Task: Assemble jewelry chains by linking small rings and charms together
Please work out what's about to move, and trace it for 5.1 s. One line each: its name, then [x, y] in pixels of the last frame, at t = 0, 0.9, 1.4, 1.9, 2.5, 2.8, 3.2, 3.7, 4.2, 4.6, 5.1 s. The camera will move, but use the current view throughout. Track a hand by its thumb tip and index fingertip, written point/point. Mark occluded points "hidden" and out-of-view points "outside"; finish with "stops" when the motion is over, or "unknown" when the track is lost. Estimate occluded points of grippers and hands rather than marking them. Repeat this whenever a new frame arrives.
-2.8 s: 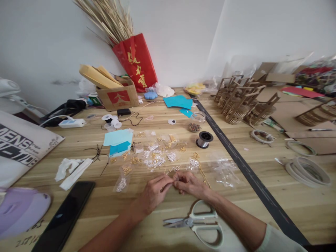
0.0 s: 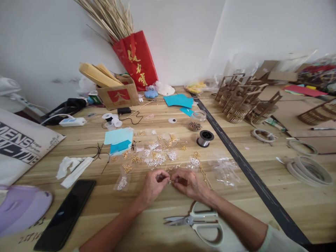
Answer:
right hand: [174, 183]/[172, 184] [173, 181]/[171, 183] [172, 183]/[173, 183] [172, 181]/[173, 184] [176, 177]/[177, 182] [177, 177]/[177, 181] [175, 180]/[175, 184] [175, 182]/[172, 185] stops

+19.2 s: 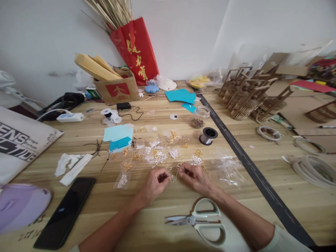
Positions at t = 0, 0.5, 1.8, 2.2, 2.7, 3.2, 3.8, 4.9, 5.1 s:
left hand: [170, 178]/[170, 183] [171, 177]/[171, 182] [169, 182]/[170, 188] [171, 180]/[171, 186] [171, 175]/[170, 181] [168, 175]/[170, 180] [173, 176]/[173, 180] [173, 177]/[175, 177] [175, 178]/[174, 177]
right hand: [180, 174]/[181, 179] [177, 182]/[175, 168] [178, 182]/[177, 185] [178, 179]/[176, 181] [181, 176]/[178, 178] [179, 176]/[177, 181] [179, 175]/[176, 178] [177, 179]/[175, 176] [175, 182]/[172, 176]

